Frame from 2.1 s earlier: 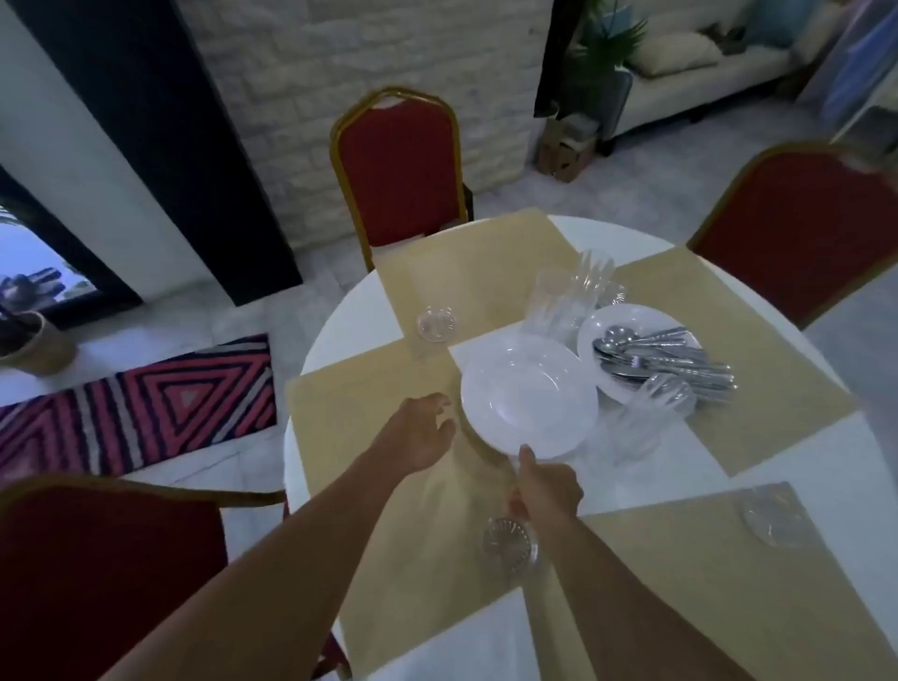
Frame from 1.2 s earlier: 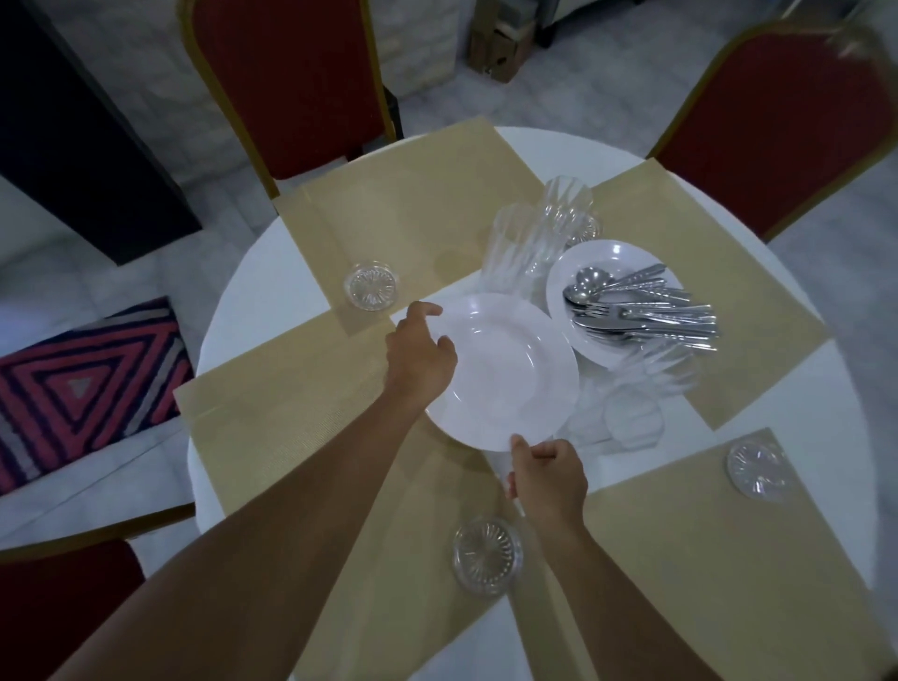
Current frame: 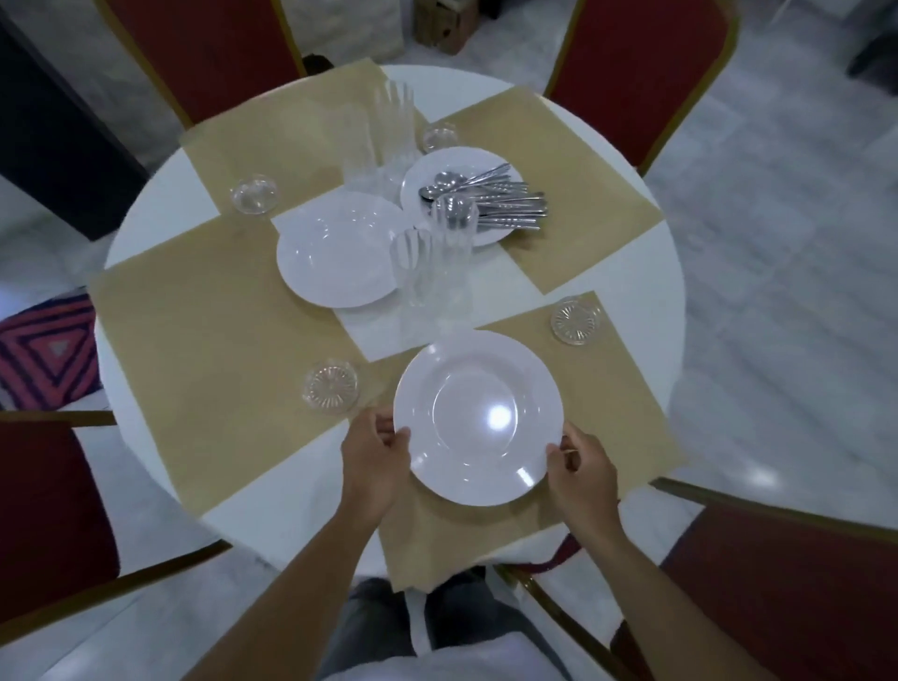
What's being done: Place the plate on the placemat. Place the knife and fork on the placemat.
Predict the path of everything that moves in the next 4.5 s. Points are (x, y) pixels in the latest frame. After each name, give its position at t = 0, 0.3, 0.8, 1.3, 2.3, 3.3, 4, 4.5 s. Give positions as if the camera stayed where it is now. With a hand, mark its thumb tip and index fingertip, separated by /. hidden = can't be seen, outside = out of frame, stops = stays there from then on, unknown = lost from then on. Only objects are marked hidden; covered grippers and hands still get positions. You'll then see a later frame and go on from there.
white plate: (478, 417) (529, 425) (534, 422) stops
metal fork: hidden hidden hidden hidden hidden (518, 259) (538, 268) (510, 314)
metal table knife: hidden hidden hidden hidden hidden (491, 215) (501, 221) (546, 271)
left hand: (405, 429)/(400, 419) (462, 437)/(454, 429) (468, 435)/(459, 425) (446, 398)/(447, 393) (533, 232)/(542, 233) (535, 276)/(527, 272) (560, 298)/(553, 294) (511, 353)/(514, 355)
right hand: (558, 445)/(555, 425) (608, 448)/(606, 428) (610, 441)/(610, 421) (614, 429)/(638, 414) (590, 222)/(578, 215) (522, 212)/(516, 210) (561, 213)/(545, 215) (565, 313)/(552, 298)

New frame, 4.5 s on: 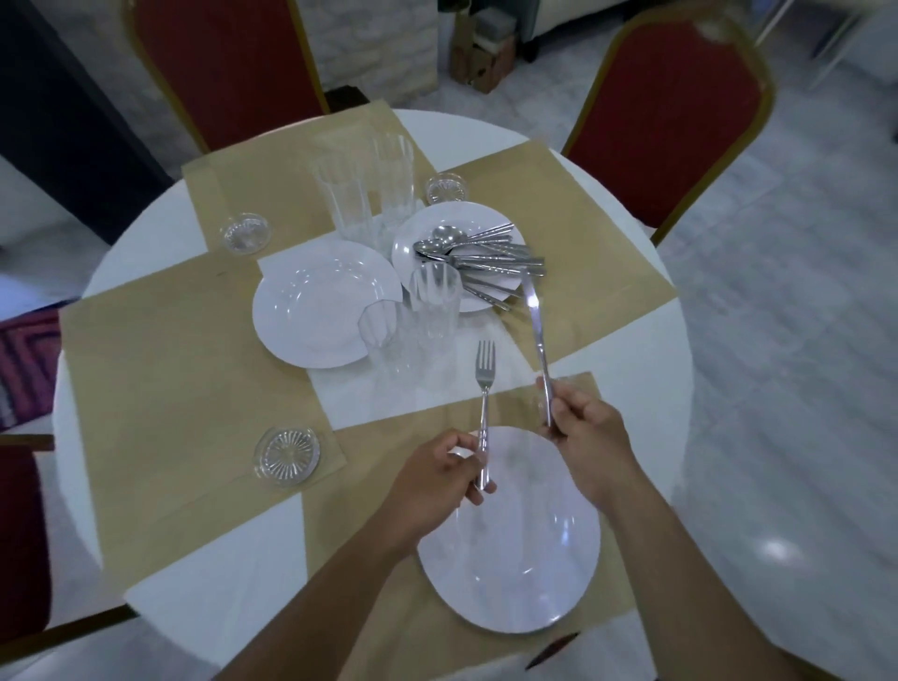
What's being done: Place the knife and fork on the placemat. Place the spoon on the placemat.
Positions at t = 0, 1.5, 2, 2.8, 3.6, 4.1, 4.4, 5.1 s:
metal fork: (484, 410) (246, 589) (270, 599) (358, 587) (356, 608) stops
metal table knife: (540, 348) (296, 582) (292, 605) (326, 623) stops
left hand: (480, 457)/(484, 457) (215, 659)/(222, 658) (249, 669)/(255, 666) (366, 643)/(358, 664) (423, 472)/(425, 464) (492, 377)/(498, 353) (487, 372)/(495, 353) (477, 377)/(478, 374)
right hand: (552, 406)/(539, 387) (328, 626)/(326, 629) (342, 618)/(334, 649) (449, 593)/(440, 596) (502, 524)/(492, 516) (544, 348)/(535, 340) (512, 278)/(501, 272) (476, 244)/(464, 240)

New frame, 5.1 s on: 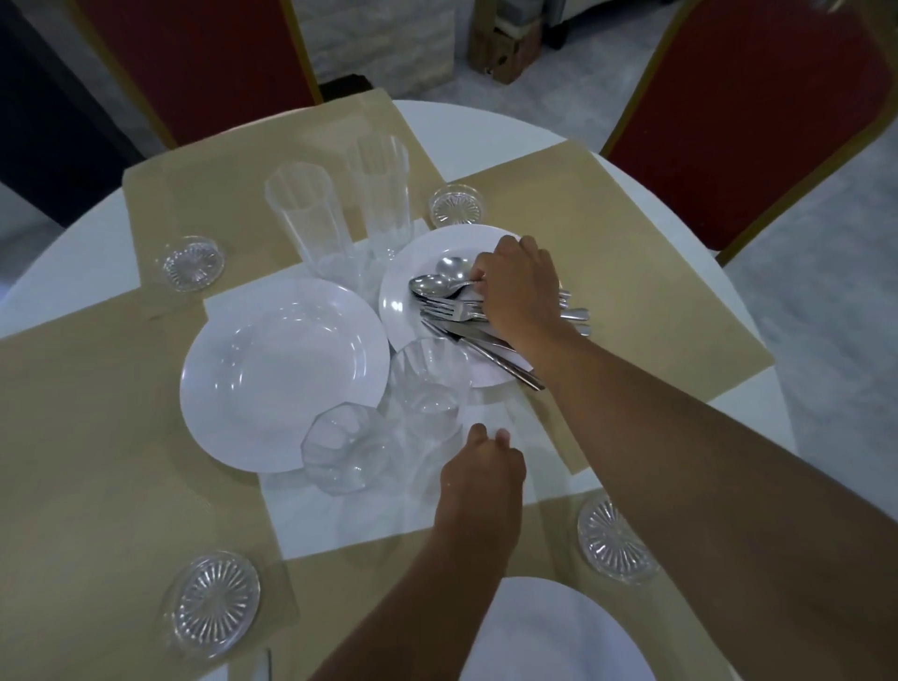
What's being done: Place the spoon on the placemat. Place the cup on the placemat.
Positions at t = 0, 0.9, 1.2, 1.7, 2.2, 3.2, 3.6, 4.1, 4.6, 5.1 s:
metal spoon: (474, 275) (540, 472) (463, 667) outside outside outside stops
tall clear glass: (431, 390) (431, 390) (431, 390) (431, 390) (431, 390) (431, 390) (433, 397) (582, 429) (690, 541) (677, 553)
left hand: (490, 477)/(492, 469) (499, 522)/(511, 497) outside/(311, 678) outside outside (414, 572)/(414, 548) (432, 563)/(410, 529) (435, 560)/(412, 532) (426, 559)/(411, 538) (439, 577)/(415, 544)
right hand: (493, 283)/(478, 278) (556, 516)/(555, 512) outside outside outside (470, 594)/(463, 558) (418, 435)/(461, 351) (550, 473)/(604, 408) (663, 577)/(727, 506) (649, 590)/(716, 524)

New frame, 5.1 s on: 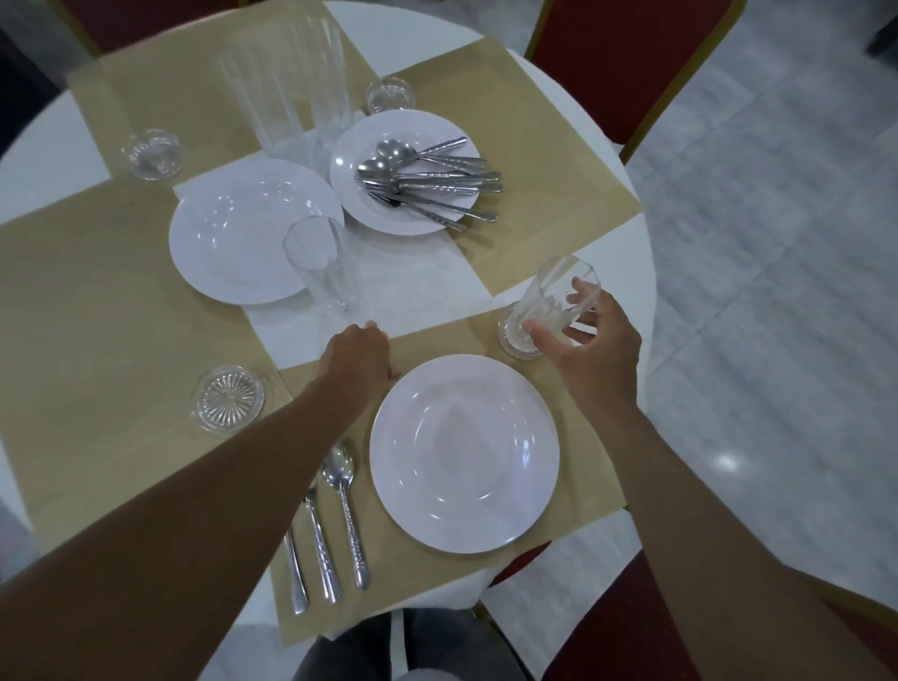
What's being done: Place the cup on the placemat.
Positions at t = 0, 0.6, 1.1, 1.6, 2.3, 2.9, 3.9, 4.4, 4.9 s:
white plate: (464, 454) (464, 454) (464, 454) (464, 454) (464, 454) (464, 454) (464, 454) (464, 454) (465, 403)
tall clear glass: (550, 305) (515, 252) stops
tan placemat: (438, 463) (438, 463) (438, 463) (437, 441) (442, 418) stops
left hand: (398, 369)/(378, 352) (423, 333)/(421, 331) (463, 315)/(462, 315) (445, 304)/(451, 310) (427, 285)/(433, 289) (403, 325)/(415, 325) (301, 514)/(286, 475) (289, 506)/(292, 469) (397, 451)/(377, 418)
right hand: (529, 322)/(574, 283) (594, 360)/(592, 336) (576, 333)/(573, 337) (565, 307)/(558, 316) (550, 278)/(552, 287) (580, 313)/(572, 310) (582, 330)/(579, 330) (538, 368)/(533, 354) (541, 423)/(549, 395)

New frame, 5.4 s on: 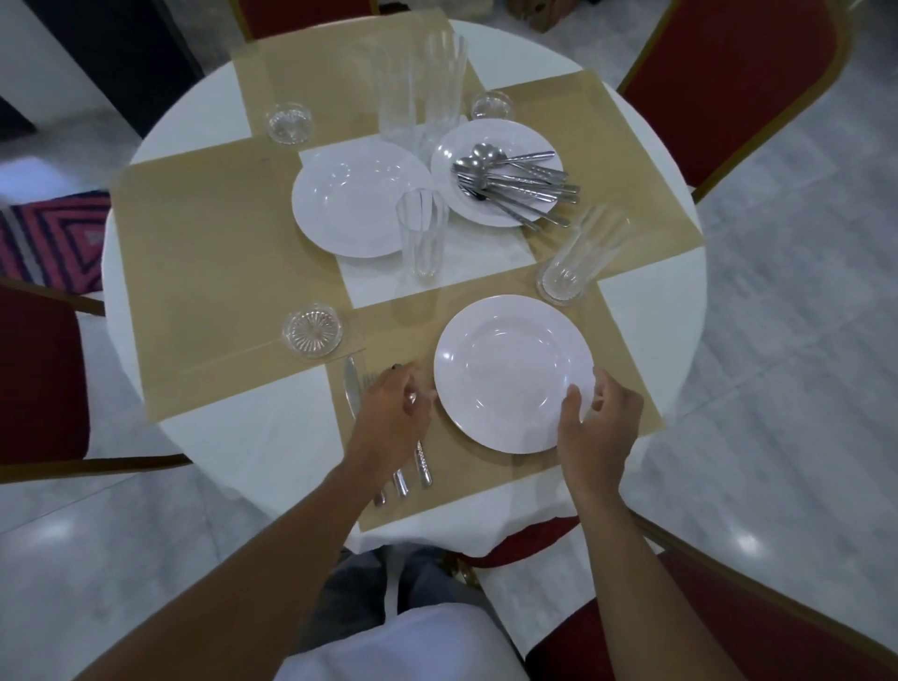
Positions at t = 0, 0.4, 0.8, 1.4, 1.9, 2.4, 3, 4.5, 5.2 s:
metal fork: (400, 480) (400, 480) (353, 424) (374, 424) (387, 433) (387, 433) (383, 421) stops
metal table knife: (355, 396) (355, 396) (355, 396) (355, 396) (355, 396) (355, 396) (355, 396) (350, 419) (351, 408)
metal spoon: (422, 456) (406, 418) (406, 411) (406, 411) (411, 416) stops
left hand: (429, 393)/(427, 375) (349, 446)/(346, 412) (373, 473)/(358, 428) (375, 476)/(358, 431) (357, 463)/(343, 415) (355, 462)/(342, 411) (356, 461)/(342, 411) (351, 469)/(342, 415) (310, 454)/(327, 417)
right hand: (574, 387)/(593, 369) (404, 444)/(401, 442) (385, 447)/(384, 440) (389, 442)/(390, 441) (412, 430)/(415, 432) (413, 433)/(418, 431) (391, 437)/(397, 432) (352, 455)/(367, 436) (341, 456)/(350, 447)

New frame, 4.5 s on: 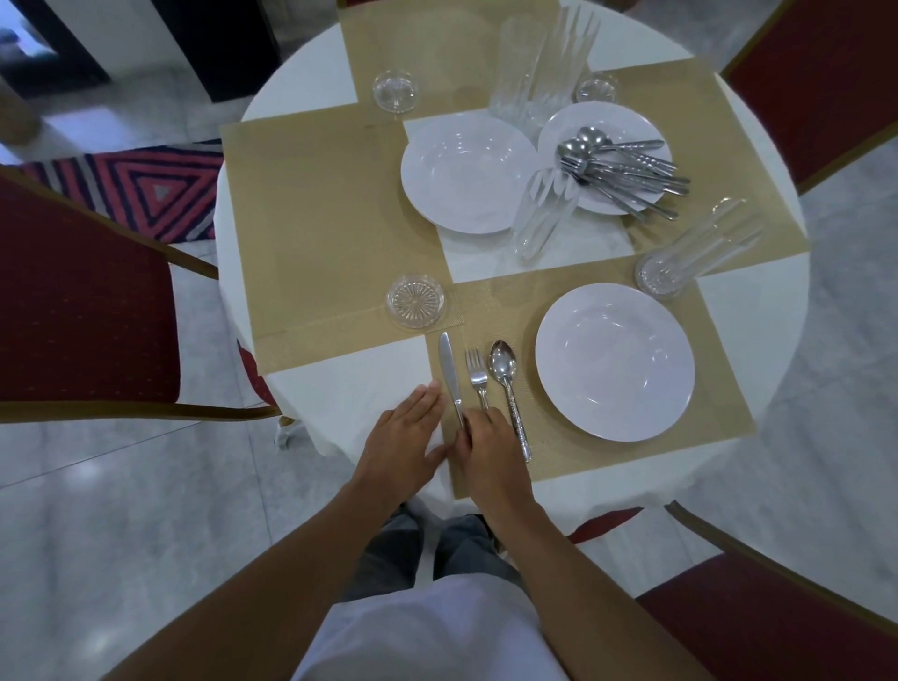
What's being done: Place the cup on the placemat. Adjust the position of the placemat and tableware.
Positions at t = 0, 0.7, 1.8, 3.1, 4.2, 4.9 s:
left hand: (452, 438)/(443, 385) (412, 420)/(428, 386) (268, 385)/(282, 329) (176, 167)/(211, 141) (212, 87)/(253, 88) (304, 66)/(340, 80)
right hand: (453, 425)/(463, 408) (443, 425)/(449, 417) (326, 384)/(345, 355) (221, 212)/(253, 194) (232, 140)/(260, 144) (297, 133)/(323, 138)

